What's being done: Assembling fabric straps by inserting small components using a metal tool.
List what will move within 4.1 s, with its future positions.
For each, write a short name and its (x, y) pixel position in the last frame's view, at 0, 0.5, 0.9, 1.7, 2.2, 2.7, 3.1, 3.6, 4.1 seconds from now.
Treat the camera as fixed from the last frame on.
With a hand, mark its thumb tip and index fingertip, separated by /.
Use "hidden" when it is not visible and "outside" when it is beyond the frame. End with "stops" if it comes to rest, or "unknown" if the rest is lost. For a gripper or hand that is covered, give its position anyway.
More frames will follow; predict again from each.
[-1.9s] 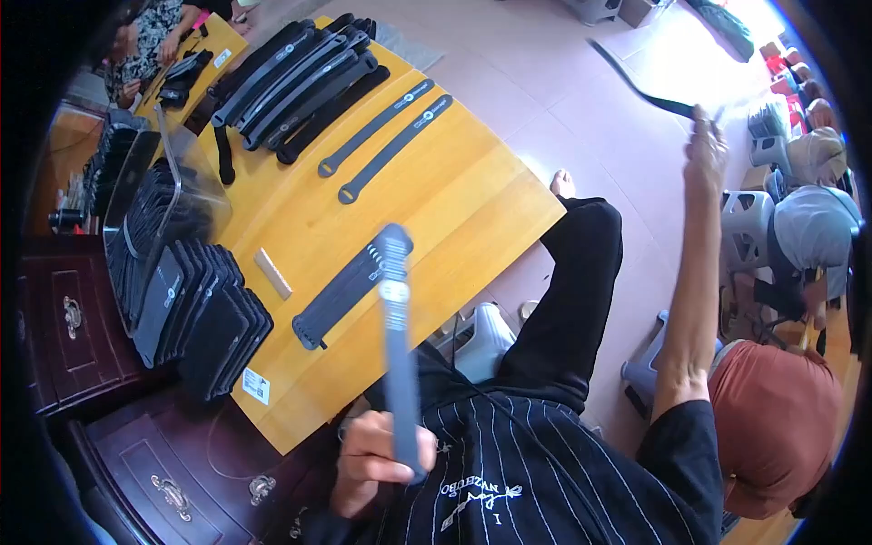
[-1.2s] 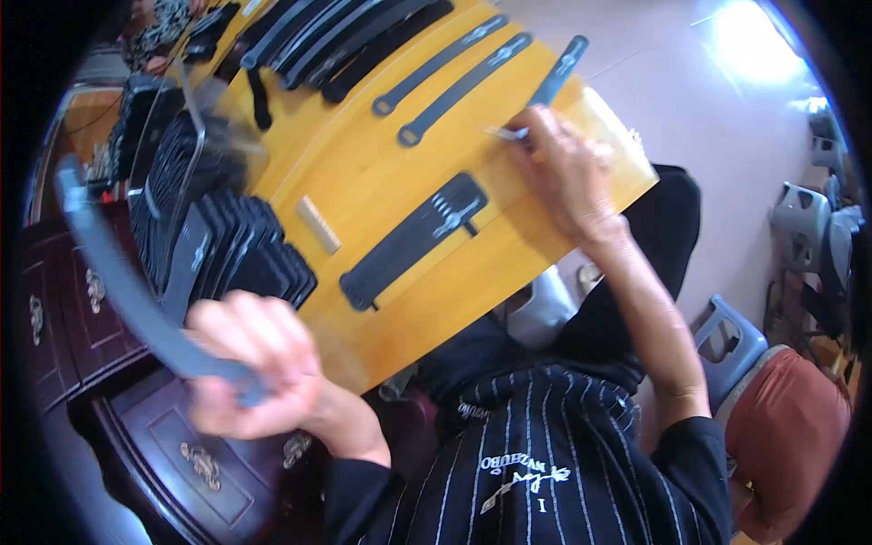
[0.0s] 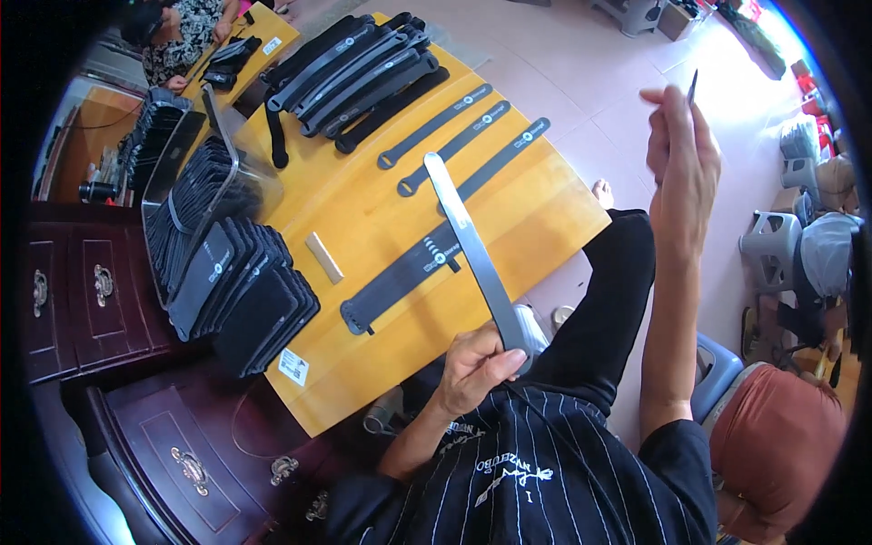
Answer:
small metal pick with purple handle: (691, 93) (606, 197) (524, 284) (471, 309) (472, 309) (475, 306) (468, 307) (469, 313) (468, 292)
gray fabric strap with logo: (478, 262) (415, 219) (355, 272) (357, 321) (359, 330) (382, 374) (465, 392) (477, 391) (486, 370)
left hand: (511, 355)/(512, 366) (511, 330)/(495, 334) (421, 298)/(418, 276) (433, 303)/(431, 287) (436, 303)/(436, 288) (444, 307)/(449, 294) (450, 322)/(456, 312) (445, 328)/(463, 316) (446, 323)/(462, 304)
right hand: (677, 99)/(643, 103) (741, 138)/(700, 117) (529, 302)/(526, 291) (487, 323)/(480, 306) (491, 322)/(483, 307) (494, 319)/(490, 304) (489, 320)/(483, 303) (486, 323)/(475, 308) (484, 303)/(479, 290)

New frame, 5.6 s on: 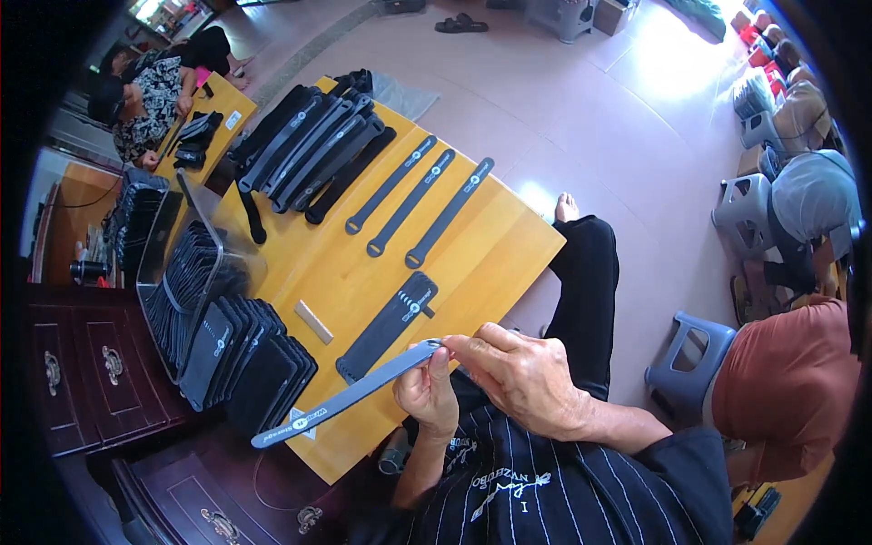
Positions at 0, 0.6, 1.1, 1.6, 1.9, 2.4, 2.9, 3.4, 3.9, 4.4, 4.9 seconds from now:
small metal pick with purple handle: (444, 342) (462, 335) (481, 333) (505, 331) (485, 298) (506, 343) (517, 362) (557, 130) (579, 178) (458, 268) (476, 136)
gray fabric strap with logo: (354, 392) (372, 388) (353, 331) (353, 332) (384, 358) (399, 356) (393, 348) (502, 369) (467, 378) (471, 406) (480, 400)
gray fabric strap with logo: hidden hidden hidden (354, 327) (385, 348) (401, 348) (394, 338) (502, 207) (559, 143) (503, 221) (491, 228)
left hand: (439, 346)/(440, 347) (461, 347)/(465, 354) (412, 345)/(424, 356) (438, 357)/(456, 369) (458, 374)/(467, 396) (452, 403)/(445, 348) (454, 380)/(456, 392) (496, 427)/(493, 438) (477, 457)/(472, 457) (461, 465)/(459, 463) (467, 461)/(455, 456)
right hand: (468, 367)/(458, 340) (485, 350)/(472, 330) (664, 117)/(643, 104) (462, 365)/(455, 344) (459, 326)/(461, 326) (467, 364)/(465, 361) (479, 391)/(469, 372) (530, 151)/(524, 154) (568, 168)/(572, 159) (457, 275)/(473, 257) (459, 189)/(461, 164)

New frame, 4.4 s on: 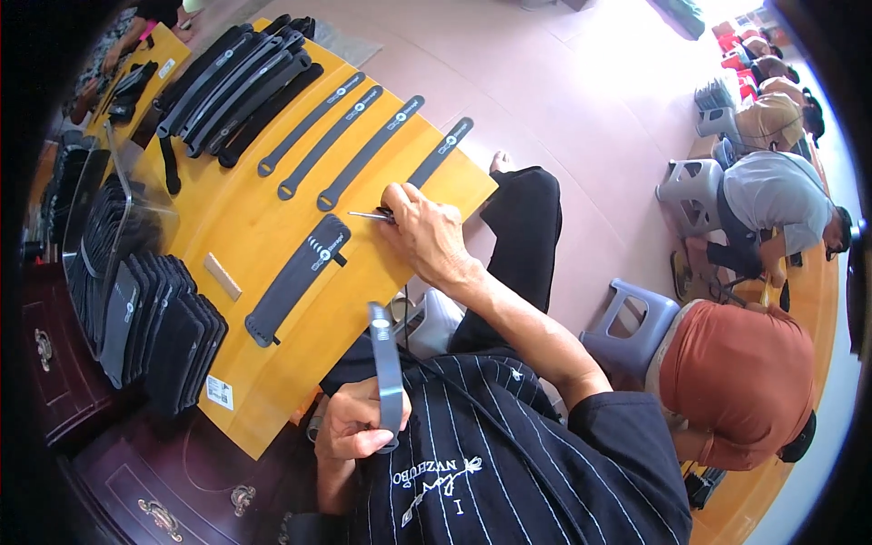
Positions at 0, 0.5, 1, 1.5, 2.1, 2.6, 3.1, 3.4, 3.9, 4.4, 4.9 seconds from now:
small metal pick with purple handle: (376, 215) (402, 61) (404, 334) (387, 360) (399, 237) (399, 225) (420, 208) (393, 212) stops
gray fabric strap with logo: (388, 371) (402, 365) (393, 388) (358, 389) (349, 311) (338, 302) (345, 287) (329, 291) stops
left hand: (382, 440)/(380, 438) (390, 435)/(377, 429) (357, 438)/(337, 434) (327, 409)/(319, 411) (294, 369)/(295, 350) (281, 364)/(281, 358) (284, 350)/(281, 342) (275, 347)/(268, 345) stops
right hand: (375, 223)/(393, 204) (374, 116)/(382, 94) (408, 370)/(403, 343) (388, 390)/(383, 365) (381, 261)/(378, 256) (375, 250)/(386, 249) (392, 231)/(399, 228) (371, 228)/(379, 229) stops

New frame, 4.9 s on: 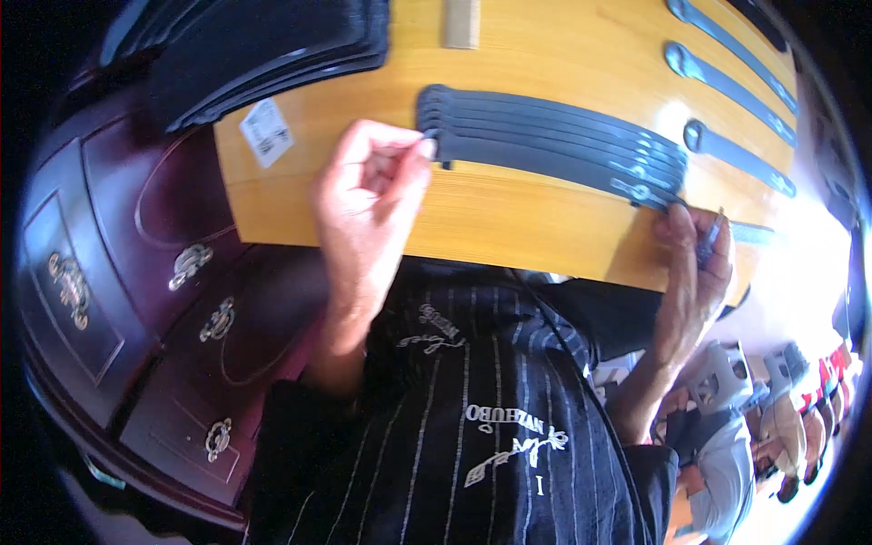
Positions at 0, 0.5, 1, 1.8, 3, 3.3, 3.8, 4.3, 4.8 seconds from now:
small metal pick with purple handle: (710, 237) (691, 225) (683, 219) (682, 209) (593, 155) (647, 192) (705, 265) (678, 271) (709, 251)
gray fabric strap with logo: (738, 232) (738, 232) (738, 232) (738, 232) (738, 232) (738, 232) (716, 274) (570, 228) (556, 190)
left hand: (429, 149)/(417, 146) (410, 145)/(397, 143) (401, 147)/(387, 146) (408, 145)/(394, 143) (476, 145)/(467, 134) (470, 144)/(464, 134) (586, 234)/(594, 216) (459, 209)/(461, 197) (423, 172)/(418, 151)
right hand: (685, 212)/(677, 212) (664, 200)/(669, 211) (659, 194)/(667, 212) (661, 188)/(672, 207) (566, 161)/(603, 175) (622, 197)/(643, 203) (689, 251)/(704, 240) (648, 261)/(659, 258) (669, 242)/(671, 239)

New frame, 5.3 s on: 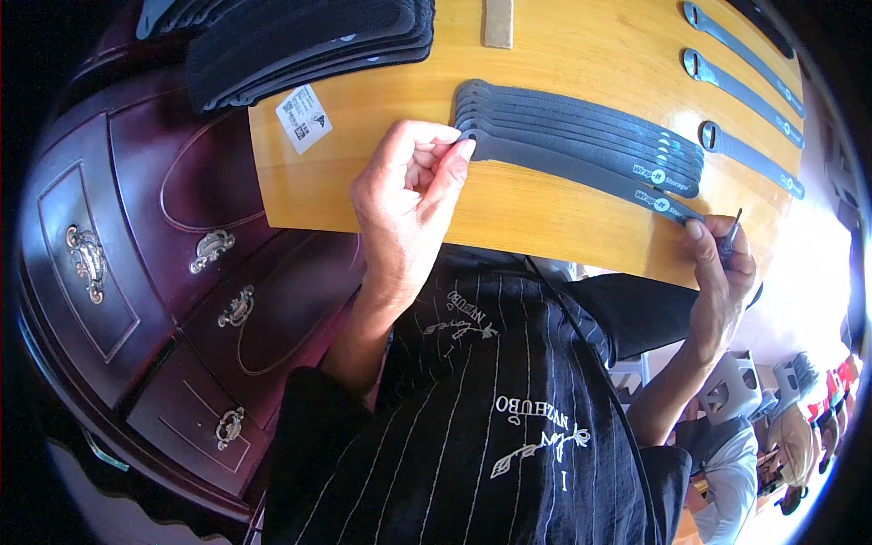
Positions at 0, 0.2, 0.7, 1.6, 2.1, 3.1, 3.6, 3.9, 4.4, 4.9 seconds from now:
small metal pick with purple handle: (730, 236) (729, 235) (729, 232) (718, 220) (711, 213) (680, 190) (741, 176) (766, 205) (675, 264) (716, 254)
gray fabric strap with logo: (755, 159) (755, 159) (755, 159) (755, 159) (755, 159) (755, 159) (755, 159) (749, 193) (599, 231) (587, 207)
left hand: (467, 146)/(453, 141) (468, 144)/(451, 140) (466, 145)/(452, 140) (453, 144)/(436, 140) (451, 146)/(436, 139) (515, 155)/(515, 145) (520, 162)/(522, 154) (581, 223)/(581, 212) (518, 212)/(521, 195) (466, 192)/(482, 173)
right hand: (693, 224)/(698, 227) (693, 222)/(696, 226) (694, 214)/(695, 217) (681, 201)/(684, 209) (678, 193)/(684, 212) (650, 181)/(666, 201) (721, 164)/(728, 162) (743, 193)/(757, 196) (656, 262)/(668, 255) (680, 246)/(684, 240)

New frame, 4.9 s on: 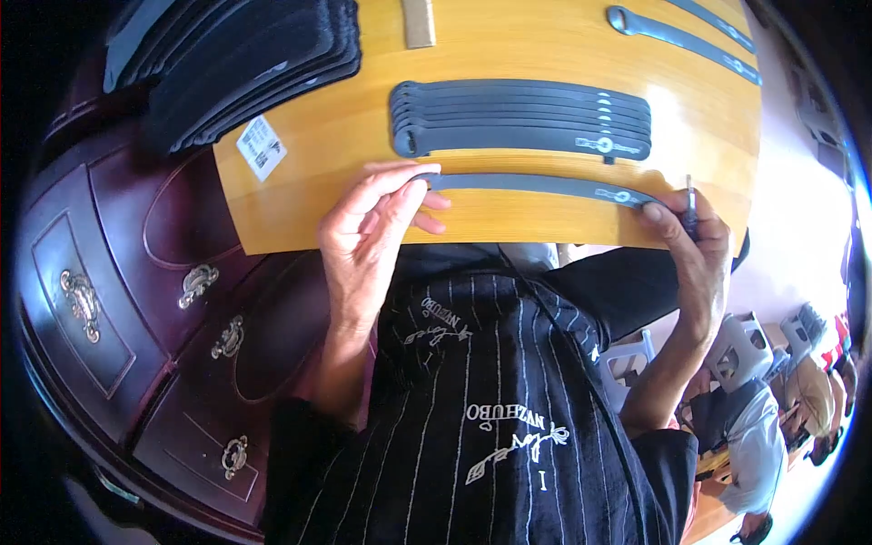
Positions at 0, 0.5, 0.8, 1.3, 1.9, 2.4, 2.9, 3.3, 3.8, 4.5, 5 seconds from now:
small metal pick with purple handle: (689, 210) (697, 192) (698, 187) (704, 190) (686, 180) (681, 176) (682, 158) (686, 170) (607, 111) (739, 70) (674, 61)
gray fabric strap with logo: (541, 184) (533, 160) (533, 156) (537, 154) (532, 151) (532, 153) (527, 153) (533, 139) (519, 137) stops
gray fabric strap with logo: (688, 41) (688, 41) (688, 41) (688, 41) (688, 41) (688, 41) (688, 41) (688, 41) (688, 41) (688, 41) (708, 99)
left hand: (417, 189)/(429, 169) (409, 160)/(397, 152) (409, 153)/(396, 153) (412, 153)/(397, 153) (403, 151)/(387, 150) (399, 155)/(382, 154) (408, 155)/(391, 155) (408, 138)/(414, 135) (419, 125)/(439, 129) (420, 148)/(427, 125) (503, 217)/(509, 210)
right hand: (649, 208)/(653, 203) (656, 187)/(660, 187) (656, 180)/(664, 188) (657, 180)/(664, 187) (639, 170)/(647, 178) (638, 163)/(646, 175) (638, 159)/(657, 169) (638, 157)/(654, 175) (586, 108)/(587, 147) (722, 76)/(731, 59) (669, 72)/(685, 74)

